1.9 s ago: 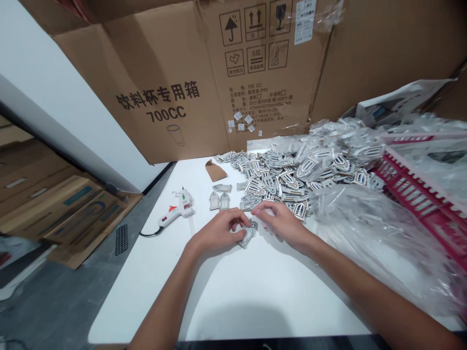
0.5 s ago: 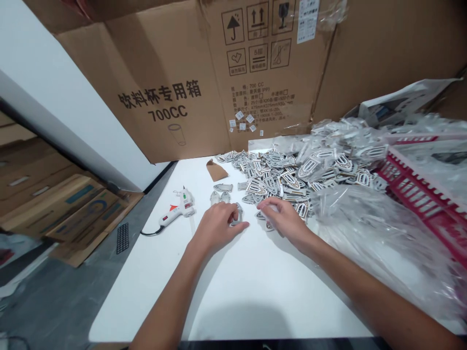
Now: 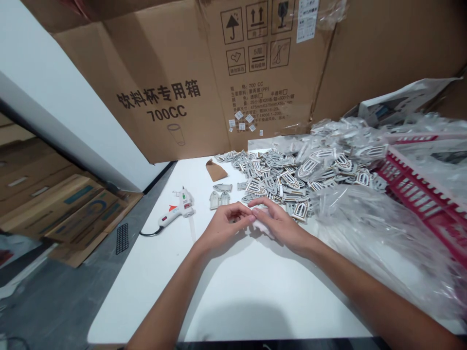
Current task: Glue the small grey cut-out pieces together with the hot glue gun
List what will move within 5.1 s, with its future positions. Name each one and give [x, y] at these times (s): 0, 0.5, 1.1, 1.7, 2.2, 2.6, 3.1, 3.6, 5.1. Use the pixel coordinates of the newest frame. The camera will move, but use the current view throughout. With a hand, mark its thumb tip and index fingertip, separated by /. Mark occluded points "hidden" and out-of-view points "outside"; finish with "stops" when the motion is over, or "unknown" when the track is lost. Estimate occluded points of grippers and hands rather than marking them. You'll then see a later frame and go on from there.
small white sticker sheet: [259, 222] [261, 218] [262, 218] [262, 218] [262, 218] [262, 218] [266, 211] [262, 196] [263, 207]
grey arched cut-out piece: hidden hidden [238, 216] [238, 217] [239, 217] [237, 216] [207, 221] stops
grey arched cut-out piece: hidden hidden hidden hidden hidden hidden hidden [253, 212] [244, 226]
left hand: [257, 216]/[254, 220] [249, 210]/[246, 215] [237, 208]/[243, 208] [236, 207]/[244, 207] [237, 210]/[244, 209] [236, 212]/[240, 212] [239, 209]/[249, 203] [243, 221]/[251, 220] [245, 218]/[249, 220]
right hand: [252, 209]/[249, 208] [255, 206]/[254, 209] [256, 204]/[256, 208] [256, 204]/[256, 208] [257, 204]/[256, 208] [256, 204]/[256, 208] [262, 200]/[261, 203] stops

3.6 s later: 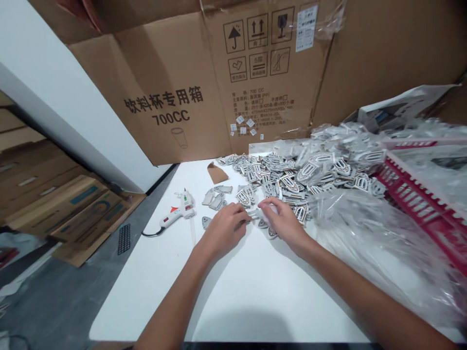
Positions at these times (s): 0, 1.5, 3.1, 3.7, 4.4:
small white sticker sheet: [261, 199] [262, 210] [276, 204] [259, 224] [261, 212]
grey arched cut-out piece: [252, 215] [243, 229] hidden [222, 208] [222, 208]
grey arched cut-out piece: hidden [263, 223] [261, 224] [250, 236] [250, 236]
left hand: [243, 223]/[250, 222] [244, 221]/[249, 222] [246, 228]/[258, 228] [257, 219]/[254, 224] [259, 225]/[257, 226]
right hand: [261, 205]/[260, 208] [260, 204]/[258, 207] [275, 193]/[273, 196] [256, 208]/[255, 209] [261, 202]/[261, 202]

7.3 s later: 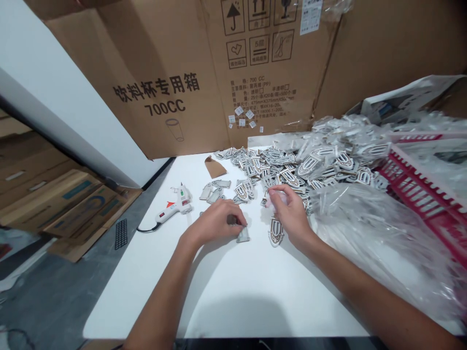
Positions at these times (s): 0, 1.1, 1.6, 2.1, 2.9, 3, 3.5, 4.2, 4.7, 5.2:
small white sticker sheet: [271, 202] [267, 205] [268, 204] [265, 206] [263, 211] stops
grey arched cut-out piece: [243, 232] [230, 234] stops
grey arched cut-out piece: [244, 191] [245, 192] [247, 203] [248, 216] [250, 223] [250, 223] [250, 223] [252, 220] [251, 222] [249, 217]
left hand: [240, 229]/[247, 230] [247, 208]/[251, 208] [251, 210]/[250, 209] [254, 220]/[252, 208] [267, 219]/[258, 216] [266, 218]/[257, 214] [249, 202]/[249, 200] [243, 213]/[251, 213] [250, 219]/[255, 222] [249, 223]/[249, 224]
right hand: [271, 191]/[269, 192] [269, 193]/[267, 193] [269, 192]/[268, 193] [267, 192]/[266, 194] [260, 198]/[259, 199] [260, 198]/[259, 199] [263, 196]/[262, 197] stops

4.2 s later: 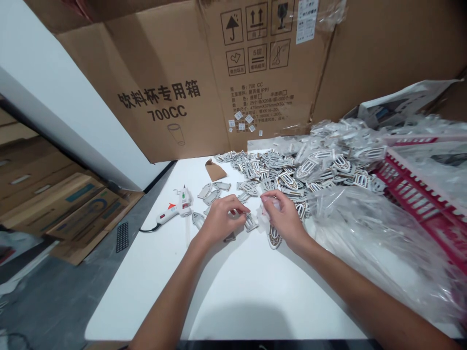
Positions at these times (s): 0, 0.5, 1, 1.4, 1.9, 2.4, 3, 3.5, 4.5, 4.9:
grey arched cut-out piece: [250, 222] [249, 224] [248, 219] [242, 216] [243, 218] hidden hidden hidden hidden hidden
left hand: [242, 215]/[250, 215] [249, 222]/[254, 224] [248, 225]/[248, 226] [241, 204]/[242, 203] [237, 202]/[243, 200] [250, 230]/[258, 231] [257, 215]/[257, 209] [251, 224]/[258, 221] [259, 230]/[255, 229] [260, 232]/[255, 230]

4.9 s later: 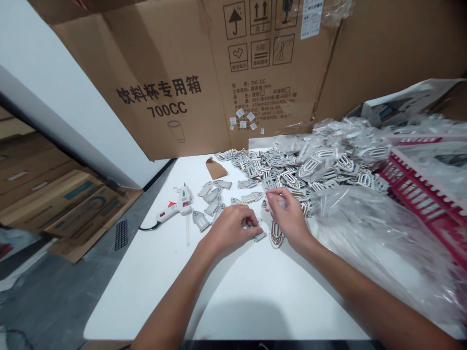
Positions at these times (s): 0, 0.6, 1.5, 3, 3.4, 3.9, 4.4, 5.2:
small white sticker sheet: [268, 209] [266, 209] [266, 209] [262, 208] [260, 214] [258, 212] [258, 214] hidden
left hand: [262, 231]/[257, 229] [248, 208]/[254, 206] [251, 208]/[259, 210] [263, 211]/[260, 212] [263, 211]/[256, 212] [259, 209]/[256, 215] [256, 212]/[256, 208] [258, 230]/[262, 227]
right hand: [268, 194]/[268, 196] [266, 194]/[267, 196] [266, 195]/[267, 196] [262, 199]/[262, 199] [256, 203]/[255, 202] [257, 201]/[257, 202] [266, 193]/[266, 195] [266, 194]/[266, 196]

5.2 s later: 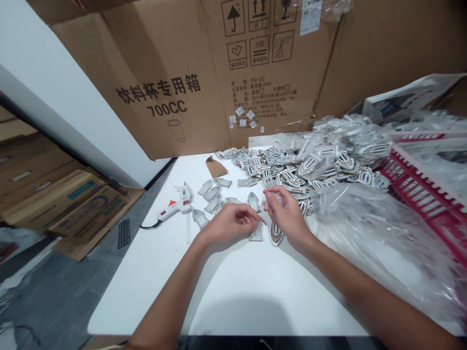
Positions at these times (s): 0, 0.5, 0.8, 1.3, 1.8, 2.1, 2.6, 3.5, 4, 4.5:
grey arched cut-out piece: [255, 230] [256, 233] [251, 225] [253, 208] [253, 203] stops
grey arched cut-out piece: [276, 232] [276, 232] [276, 232] [276, 232] [274, 235] [273, 226] [263, 240] stops
left hand: [257, 228]/[261, 225] [255, 231]/[260, 229] [251, 221]/[258, 222] [256, 218]/[256, 216] [284, 259]/[284, 239] [270, 221]/[272, 226] [257, 211]/[254, 215] [266, 214]/[258, 214] [263, 218]/[255, 208] [268, 234]/[261, 231]
right hand: [264, 192]/[265, 194] [265, 192]/[266, 194] [271, 189]/[271, 190] [274, 188]/[274, 189] [276, 186]/[276, 188] [278, 185]/[280, 188] [267, 191]/[268, 192] [263, 196]/[263, 199] [266, 193]/[267, 197] [267, 190]/[268, 195]

